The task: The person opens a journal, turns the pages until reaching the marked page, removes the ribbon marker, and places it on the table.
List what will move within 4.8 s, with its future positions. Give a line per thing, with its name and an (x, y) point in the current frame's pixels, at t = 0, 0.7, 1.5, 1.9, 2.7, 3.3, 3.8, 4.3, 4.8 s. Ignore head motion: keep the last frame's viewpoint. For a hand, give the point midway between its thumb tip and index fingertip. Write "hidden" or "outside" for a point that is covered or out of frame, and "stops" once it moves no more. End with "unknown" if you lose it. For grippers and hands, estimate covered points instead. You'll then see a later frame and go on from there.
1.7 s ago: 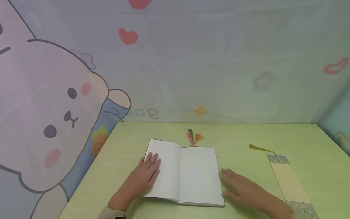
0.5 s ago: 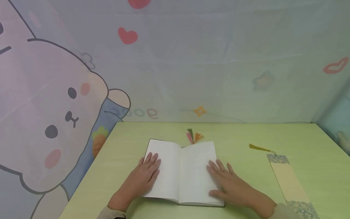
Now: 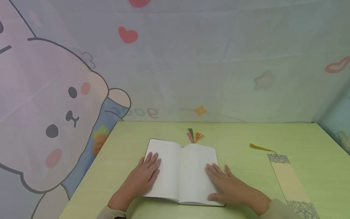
right hand: (203, 177) (201, 165) (186, 179) (180, 186) (168, 199) (188, 184) (209, 174) (214, 178) (211, 180)

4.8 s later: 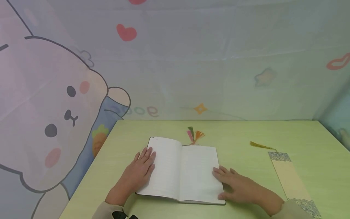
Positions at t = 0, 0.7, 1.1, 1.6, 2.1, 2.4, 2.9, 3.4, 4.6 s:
right hand: (211, 179) (212, 169) (211, 166) (206, 162) (191, 170) (182, 178) (169, 193) (159, 196) (156, 208)

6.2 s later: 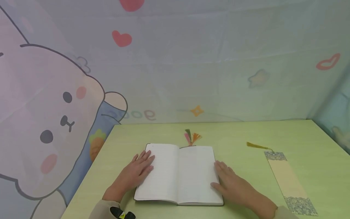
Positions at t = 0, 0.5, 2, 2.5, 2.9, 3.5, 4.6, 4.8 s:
right hand: (210, 169) (207, 173) (199, 163) (186, 168) (172, 179) (158, 194) (154, 197) (166, 182)

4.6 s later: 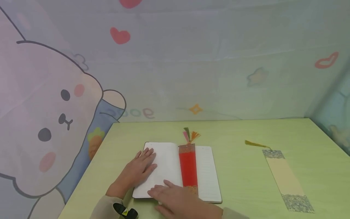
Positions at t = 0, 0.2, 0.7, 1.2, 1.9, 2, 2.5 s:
red bookmark with orange tassel: (188, 172) (188, 172) (188, 172) (187, 172) (187, 171) (188, 170) (200, 169)
right hand: (152, 194) (164, 179) (192, 160) (194, 164) (191, 165) (192, 165) (204, 162)

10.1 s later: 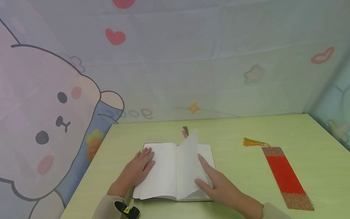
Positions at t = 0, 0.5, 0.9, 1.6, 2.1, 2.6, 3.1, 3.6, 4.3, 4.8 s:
right hand: (194, 164) (182, 172) (172, 179) (163, 186) (157, 189) (168, 185) (189, 177) (203, 176) (209, 177) (208, 176)

